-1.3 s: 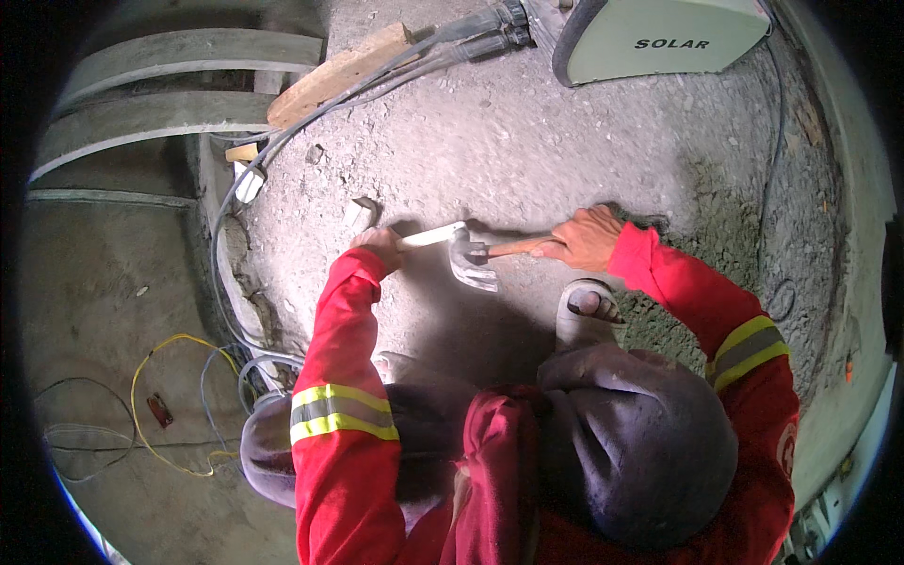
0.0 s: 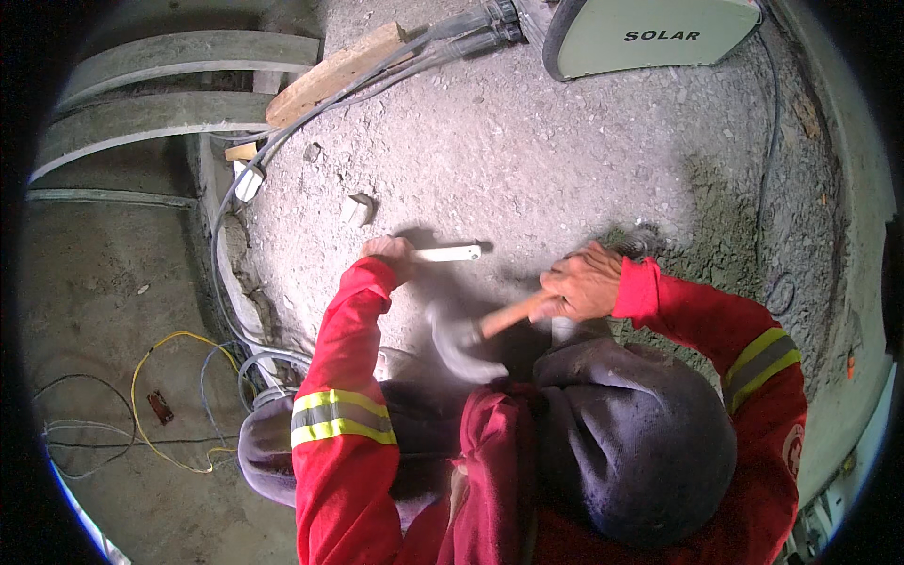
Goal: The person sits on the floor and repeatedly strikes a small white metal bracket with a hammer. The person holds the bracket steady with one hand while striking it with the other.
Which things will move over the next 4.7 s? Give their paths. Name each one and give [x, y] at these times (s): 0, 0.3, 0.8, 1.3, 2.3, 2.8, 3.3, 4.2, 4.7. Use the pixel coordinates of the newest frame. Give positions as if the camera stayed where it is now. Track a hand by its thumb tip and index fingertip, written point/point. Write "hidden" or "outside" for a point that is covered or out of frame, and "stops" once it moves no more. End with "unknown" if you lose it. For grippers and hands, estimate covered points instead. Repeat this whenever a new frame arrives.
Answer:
claw hammer with wooden handle: [514, 314] [514, 275] [542, 312] [552, 271] [542, 280] [541, 307] [551, 266] [572, 294] [571, 293]
small white metal bracket: [441, 254] [439, 250] [436, 248] [447, 250] [449, 244] [457, 250] [456, 254] [449, 225] [368, 181]
left hand: [416, 264]/[404, 260] [411, 261]/[401, 258] [407, 256]/[400, 254] [420, 263]/[412, 262] [414, 255]/[408, 250] [428, 266]/[418, 261] [422, 259]/[414, 258] [419, 225]/[413, 224] [339, 209]/[332, 187]
right hand: [538, 315]/[562, 292] [543, 280]/[565, 267] [554, 302]/[574, 280] [577, 282]/[601, 276] [556, 273]/[581, 258] [566, 308]/[589, 286] [572, 271]/[596, 253] [577, 314]/[595, 318] [577, 313]/[590, 310]

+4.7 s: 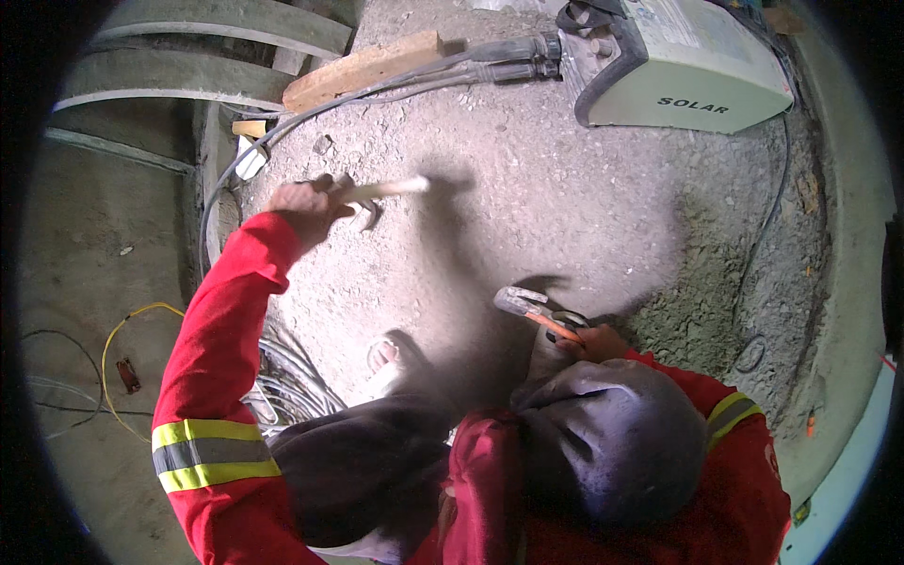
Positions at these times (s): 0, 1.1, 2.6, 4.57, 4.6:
claw hammer with wooden handle: [557, 326] [510, 272] [505, 304] [524, 248] [523, 243]
small white metal bracket: [384, 189] [408, 259] [423, 247] [422, 211] [416, 208]
left hand: [351, 212]/[347, 188] [387, 274]/[388, 254] [401, 259]/[401, 246] [407, 235]/[393, 229] [404, 234]/[390, 228]
right hand: [559, 347]/[570, 345] [544, 279]/[564, 272] [530, 272]/[536, 263] [557, 236]/[561, 221] [560, 233]/[563, 218]

